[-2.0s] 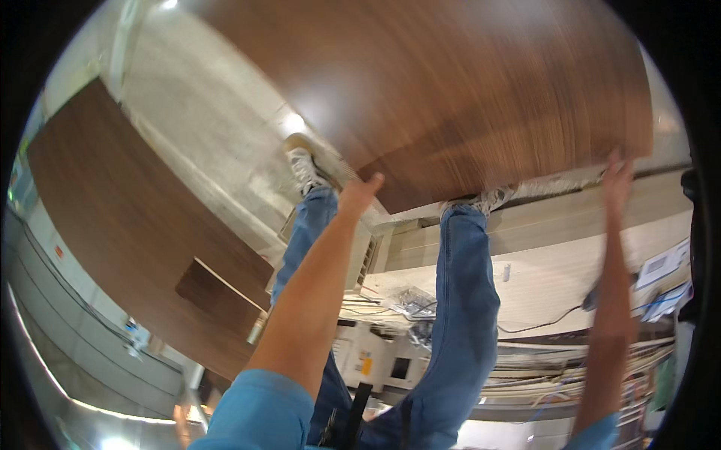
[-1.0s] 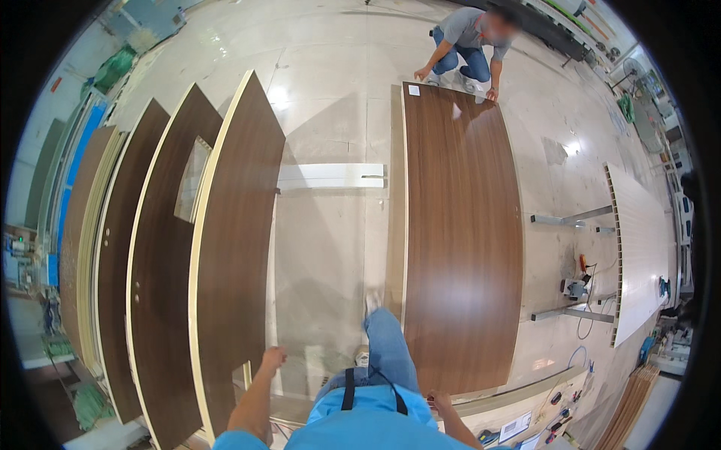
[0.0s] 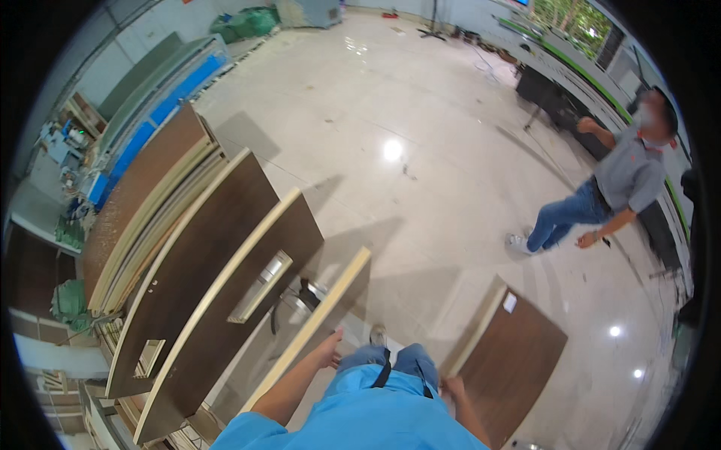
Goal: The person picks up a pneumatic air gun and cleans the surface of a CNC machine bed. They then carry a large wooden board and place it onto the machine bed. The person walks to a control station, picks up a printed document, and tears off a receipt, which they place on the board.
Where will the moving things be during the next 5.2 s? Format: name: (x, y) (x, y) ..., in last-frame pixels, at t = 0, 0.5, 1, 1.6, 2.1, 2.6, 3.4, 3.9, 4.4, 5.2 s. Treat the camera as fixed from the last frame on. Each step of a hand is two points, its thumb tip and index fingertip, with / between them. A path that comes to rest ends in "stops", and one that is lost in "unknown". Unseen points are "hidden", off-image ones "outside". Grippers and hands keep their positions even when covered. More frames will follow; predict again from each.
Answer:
blue pneumatic air gun: hidden hidden hidden (157, 160) (157, 160) (157, 160) (157, 160) (154, 154) (151, 148) (191, 59)
left hand: (343, 333)/(344, 346) (378, 214)/(379, 225) (365, 142)/(367, 160) (292, 114)/(294, 119) (248, 112)/(252, 113) (205, 102)/(206, 104) (147, 153)/(148, 160) (146, 167)/(142, 173) (159, 171)/(158, 177) (162, 110)/(162, 111)
right hand: (443, 372)/(443, 374) (477, 256)/(475, 262) (424, 106)/(423, 110) (368, 94)/(370, 96) (292, 58)/(292, 62) (266, 66)/(267, 66) (172, 116)/(175, 117) (173, 163)/(173, 163) (156, 150)/(156, 150) (195, 59)/(194, 61)

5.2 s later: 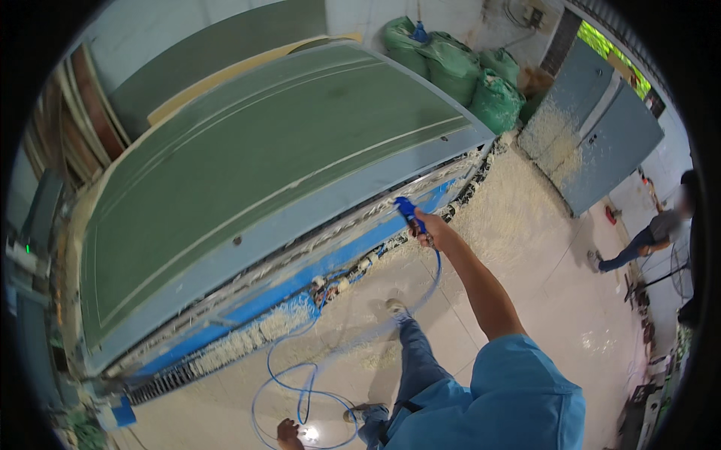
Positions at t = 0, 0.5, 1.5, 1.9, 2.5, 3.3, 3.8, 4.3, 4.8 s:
blue pneumatic air gun: (408, 213) (474, 153) (370, 77) (329, 73) (405, 127) (375, 83) (287, 119) (280, 163) (271, 142)
left hand: (288, 425)/(287, 420) (285, 259)/(281, 253) (325, 127)/(313, 119) (327, 127)/(316, 119) (332, 130)/(326, 120) (256, 164)/(247, 153) (257, 153)/(247, 148) (181, 260)/(174, 250) (155, 247)/(149, 240)
right hand: (415, 209)/(411, 224) (475, 156)/(466, 157) (373, 78)/(372, 85) (332, 74)/(329, 80) (409, 116)/(417, 128) (374, 85)/(365, 89) (299, 118)/(306, 125) (288, 171)/(296, 183) (265, 148)/(253, 155)

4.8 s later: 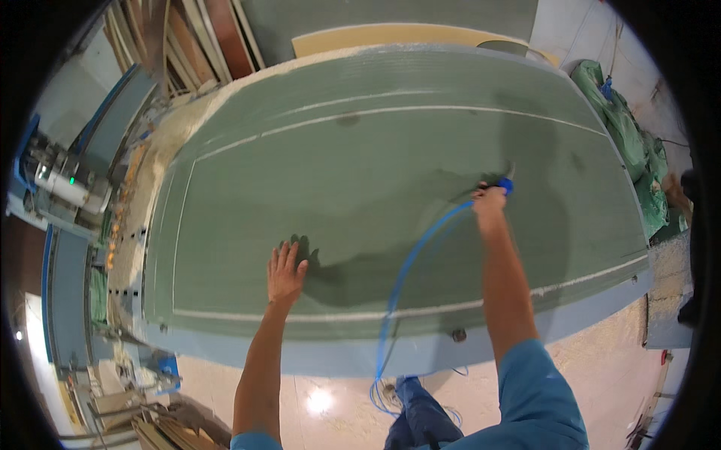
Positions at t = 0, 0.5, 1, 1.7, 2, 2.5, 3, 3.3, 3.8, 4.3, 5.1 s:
blue pneumatic air gun: (502, 187) (490, 126) (405, 98) (376, 235) (293, 238) (228, 200) (226, 141) (211, 143) (250, 118) (221, 131) (211, 134)
left hand: (306, 261)/(295, 242) (307, 222)/(294, 203) (306, 224)/(294, 203) (304, 226)/(300, 209) (215, 282)/(211, 266) (189, 248)/(183, 237) (193, 251)/(185, 239) stops
right hand: (485, 183)/(469, 184) (469, 113)/(461, 115) (414, 98)/(411, 106) (383, 227)/(392, 245) (296, 247)/(301, 260) (234, 196)/(234, 205) (224, 142)/(218, 152) (213, 140)/(212, 149) (242, 122)/(240, 129) (220, 131)/(220, 139) (210, 135)/(212, 139)

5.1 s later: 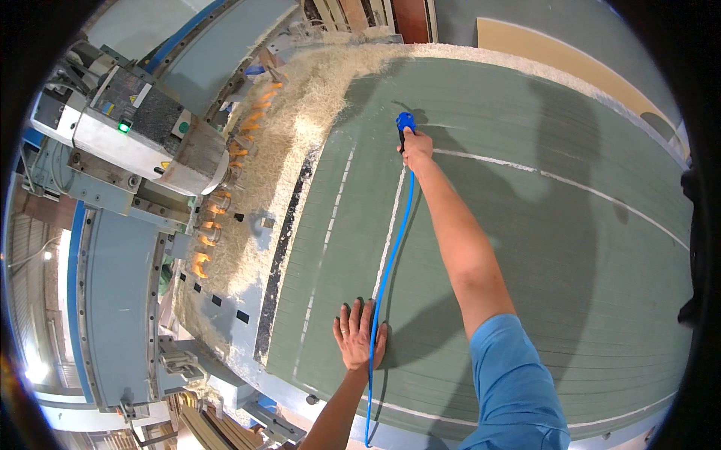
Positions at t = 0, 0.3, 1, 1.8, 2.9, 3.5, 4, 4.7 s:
blue pneumatic air gun: (406, 125) (419, 110) (508, 134) (478, 189) (497, 386) outside outside outside
right hand: (405, 126)/(403, 133) (415, 112)/(411, 118) (496, 127)/(484, 127) (495, 186)/(492, 197) (509, 396)/(512, 403) outside outside outside

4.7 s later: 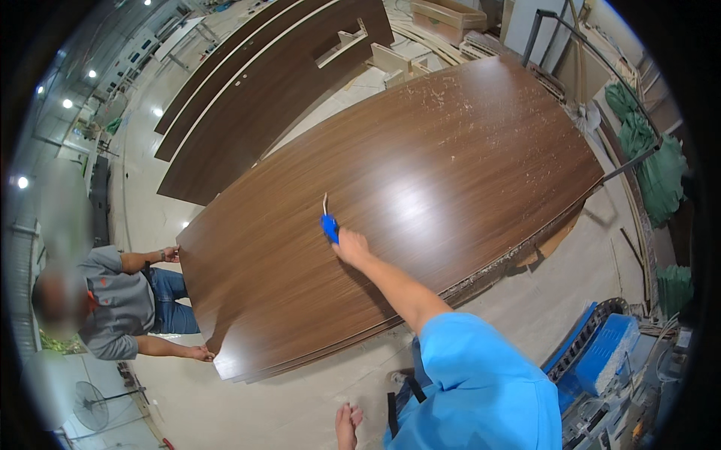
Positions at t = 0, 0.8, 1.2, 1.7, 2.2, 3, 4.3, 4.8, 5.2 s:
blue pneumatic air gun: (330, 227) (493, 270) (463, 325) (533, 280) (465, 194) (571, 214) (604, 201) hidden hidden
large brown wooden board: (377, 208) (377, 208) (377, 208) (377, 208) (377, 208) (377, 208) (377, 208) (435, 184) (428, 192)
left hand: (344, 408)/(347, 405) (364, 402)/(366, 401) (371, 402)/(373, 398) (412, 400)/(413, 396) (394, 409)/(396, 408) (480, 329)/(475, 330) (588, 227)/(585, 231) (570, 284)/(570, 286) (617, 233)/(611, 232)
right hand: (336, 243)/(344, 237) (482, 290)/(490, 289) (470, 346)/(476, 335) (521, 300)/(529, 300) (474, 210)/(477, 202) (565, 226)/(570, 227) (582, 140)/(581, 142) (547, 113)/(543, 123) (556, 132)/(551, 144)

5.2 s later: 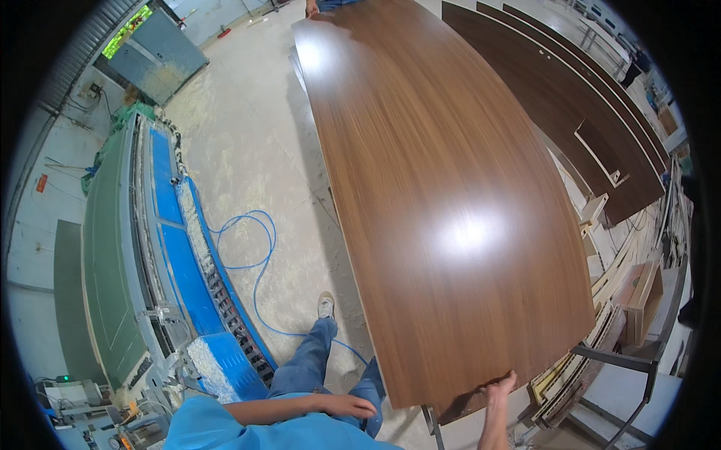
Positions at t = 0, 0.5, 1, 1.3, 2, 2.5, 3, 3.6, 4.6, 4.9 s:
large brown wooden board: (445, 186) (368, 186) (239, 168) (188, 157) (175, 146) (137, 178) (122, 184) (110, 211) (121, 242) (116, 240)
left hand: (367, 414)/(372, 413) (339, 348)/(370, 350) (225, 283)/(253, 277) (185, 255)/(209, 254) (163, 228)/(182, 230) (131, 240)/(143, 239) (123, 248)/(132, 246) (120, 287)/(127, 286) (132, 301)/(137, 303) (138, 274)/(146, 276)
right hand: (514, 368)/(499, 363) (420, 347)/(409, 342) (301, 295)/(296, 298) (399, 200)/(415, 204) (316, 142)/(328, 165) (238, 151)/(250, 167) (197, 151)/(210, 166) (165, 185)/(177, 194) (152, 213)/(167, 219) (157, 215)/(169, 222)

